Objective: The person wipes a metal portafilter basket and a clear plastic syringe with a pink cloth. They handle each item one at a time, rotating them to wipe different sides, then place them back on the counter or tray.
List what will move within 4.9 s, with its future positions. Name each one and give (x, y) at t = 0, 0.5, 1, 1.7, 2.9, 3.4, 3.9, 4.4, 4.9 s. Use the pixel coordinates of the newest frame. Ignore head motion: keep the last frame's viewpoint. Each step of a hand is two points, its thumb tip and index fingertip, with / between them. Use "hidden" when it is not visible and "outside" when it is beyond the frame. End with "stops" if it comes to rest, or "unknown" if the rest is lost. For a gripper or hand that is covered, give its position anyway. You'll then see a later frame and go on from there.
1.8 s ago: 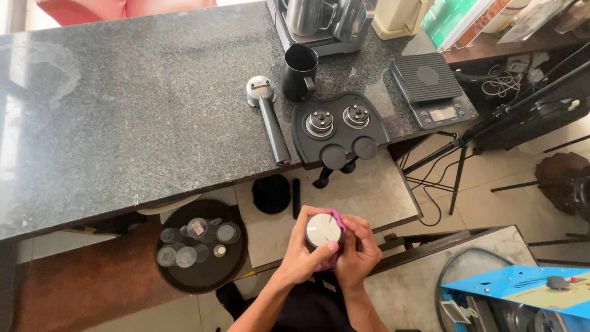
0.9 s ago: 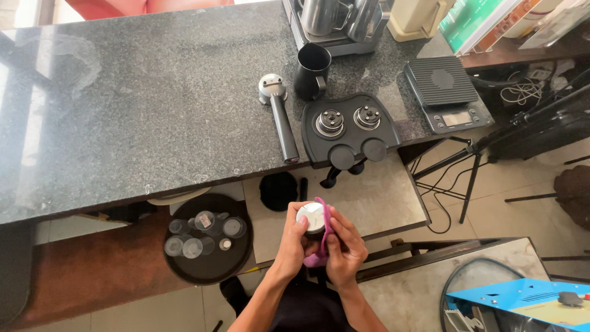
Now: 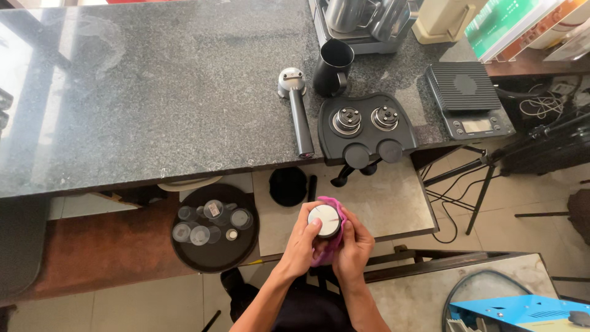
round black and silver metal coffee distributor: (324, 221) (324, 219) (334, 222) (310, 226) (318, 239) (318, 242) (313, 243) (293, 239) (299, 250)
pink cloth: (333, 238) (334, 226) (347, 224) (323, 240) (324, 259) (329, 256) (330, 235) (305, 252) (320, 233)
left hand: (318, 219)/(326, 208) (318, 220)/(314, 208) (338, 229)/(325, 208) (310, 228)/(299, 220) (314, 238)/(305, 232) (325, 240)/(307, 233) (325, 257)/(304, 230) (299, 252)/(290, 229) (307, 272)/(294, 231)
right hand: (347, 221)/(343, 209) (346, 226)/(342, 215) (355, 223)/(348, 209) (333, 230)/(328, 220) (341, 246)/(339, 232) (342, 247)/(341, 232) (341, 242)/(335, 230) (314, 256)/(312, 248) (329, 250)/(330, 240)

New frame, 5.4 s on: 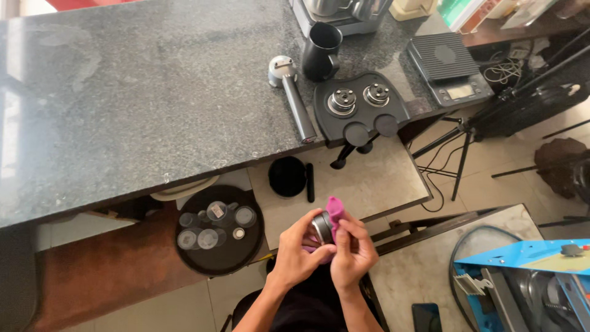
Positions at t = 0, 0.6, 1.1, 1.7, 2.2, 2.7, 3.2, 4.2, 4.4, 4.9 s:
round black and silver metal coffee distributor: (323, 229) (311, 210) (313, 215) (312, 215) (299, 207) (308, 218) (302, 214) (309, 206) (322, 213) (338, 200)
pink cloth: (335, 219) (321, 230) (321, 229) (320, 223) (302, 237) (312, 235) (308, 235) (317, 230) (325, 202) (349, 211)
left hand: (334, 249)/(320, 209) (314, 224)/(304, 202) (314, 226)/(307, 207) (316, 234)/(304, 203) (301, 227)/(286, 196) (308, 233)/(297, 205) (305, 231)/(289, 200) (315, 224)/(296, 194) (327, 230)/(308, 197) (345, 218)/(325, 188)
right hand: (342, 228)/(342, 222) (327, 228)/(328, 218) (322, 237)/(329, 214) (321, 230)/(329, 206) (310, 227)/(316, 218) (308, 237)/(320, 213) (317, 234)/(317, 218) (327, 250)/(326, 205) (338, 237)/(331, 194) (363, 242)/(350, 193)

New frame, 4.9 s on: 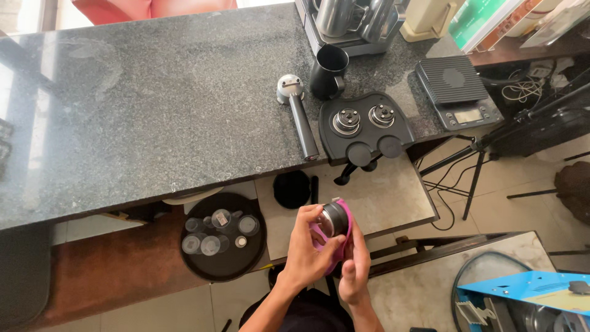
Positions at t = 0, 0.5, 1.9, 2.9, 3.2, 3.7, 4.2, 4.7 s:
round black and silver metal coffee distributor: (334, 219) (354, 235) (342, 219) (334, 218) (348, 224) (334, 212) (342, 220) (330, 218)
pink cloth: (343, 232) (344, 223) (351, 240) (348, 226) (353, 213) (350, 231) (350, 222) (347, 232)
left hand: (341, 238)/(321, 207) (353, 253)/(343, 219) (352, 234)/(328, 204) (346, 230)/(328, 202) (357, 238)/(342, 208) (345, 227)/(326, 198) (351, 234)/(333, 207) (342, 231)/(322, 206)
right hand: (354, 266)/(347, 213) (360, 257)/(361, 205) (409, 275)/(358, 216) (396, 261)/(355, 205) (399, 241)/(360, 198) (395, 255)/(353, 202) (385, 236)/(351, 196) (377, 251)/(349, 205)

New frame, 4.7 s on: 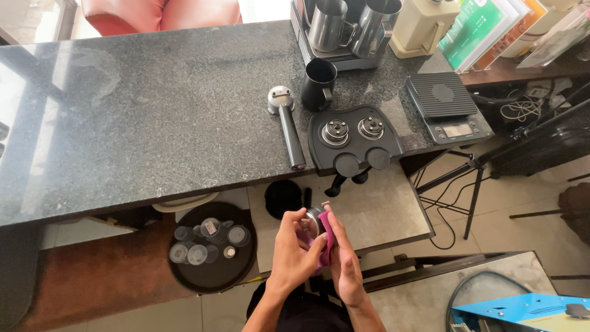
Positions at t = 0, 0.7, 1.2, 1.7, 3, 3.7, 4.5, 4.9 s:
round black and silver metal coffee distributor: (313, 224) (328, 233) (333, 250) (318, 233) (338, 239) (331, 241) (323, 244) (316, 244)
pink cloth: (325, 238) (320, 245) (333, 234) (328, 258) (343, 260) (342, 244) (337, 254) (337, 259)
left hand: (324, 238)/(305, 212) (337, 252)/(316, 224) (340, 265)/(319, 233) (329, 251)/(305, 223) (342, 258)/(329, 233) (333, 258)/(322, 225) (339, 255)/(318, 222) (335, 251)/(309, 232)
right hand: (352, 257)/(330, 212) (363, 257)/(336, 218) (370, 266)/(341, 216) (368, 277)/(333, 224) (368, 275)/(343, 228) (343, 249)/(335, 227) (345, 243)/(334, 231) (357, 250)/(333, 236)

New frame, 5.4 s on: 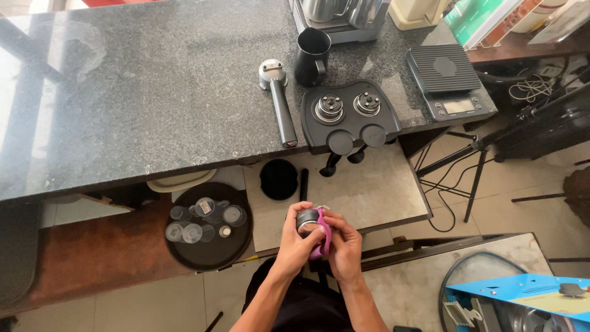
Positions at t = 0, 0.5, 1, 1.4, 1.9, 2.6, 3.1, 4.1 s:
round black and silver metal coffee distributor: (309, 222) (324, 219) (315, 220) (313, 218) (314, 222) (319, 220) (316, 215) (311, 220)
pink cloth: (323, 237) (338, 230) (329, 230) (321, 234) (326, 231) (332, 218) (331, 216) (322, 206)
left hand: (323, 230)/(311, 206) (334, 233)/(322, 206) (319, 232)/(322, 208) (315, 225)/(311, 206) (315, 230)/(311, 213) (312, 232)/(319, 211) (311, 227)/(310, 207) (312, 239)/(318, 204)
right hand: (330, 228)/(324, 219) (345, 222)/(336, 206) (339, 220)/(334, 206) (336, 217)/(319, 207) (339, 215)/(316, 209) (342, 213)/(318, 201) (339, 207)/(325, 198) (332, 209)/(324, 195)

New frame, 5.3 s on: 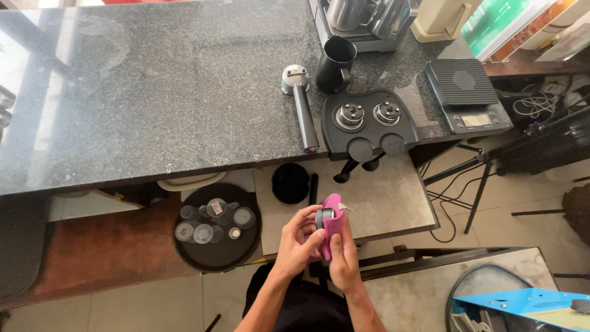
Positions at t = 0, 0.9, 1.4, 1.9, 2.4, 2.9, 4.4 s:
round black and silver metal coffee distributor: (324, 219) (332, 227) (341, 229) (342, 219) (331, 209) (335, 216) (270, 223)
pink cloth: (334, 226) (344, 219) (351, 223) (353, 221) (339, 226) (345, 228) (282, 239)
left hand: (324, 233)/(322, 206) (343, 238)/(331, 210) (347, 247)/(350, 213) (346, 235)/(337, 206) (327, 216)/(326, 203) (340, 233)/(328, 206) (271, 236)/(262, 218)
right hand: (336, 233)/(335, 209) (355, 221)/(340, 210) (362, 222)/(349, 212) (361, 220)/(354, 203) (342, 230)/(344, 206) (348, 231)/(346, 213) (287, 240)/(292, 221)

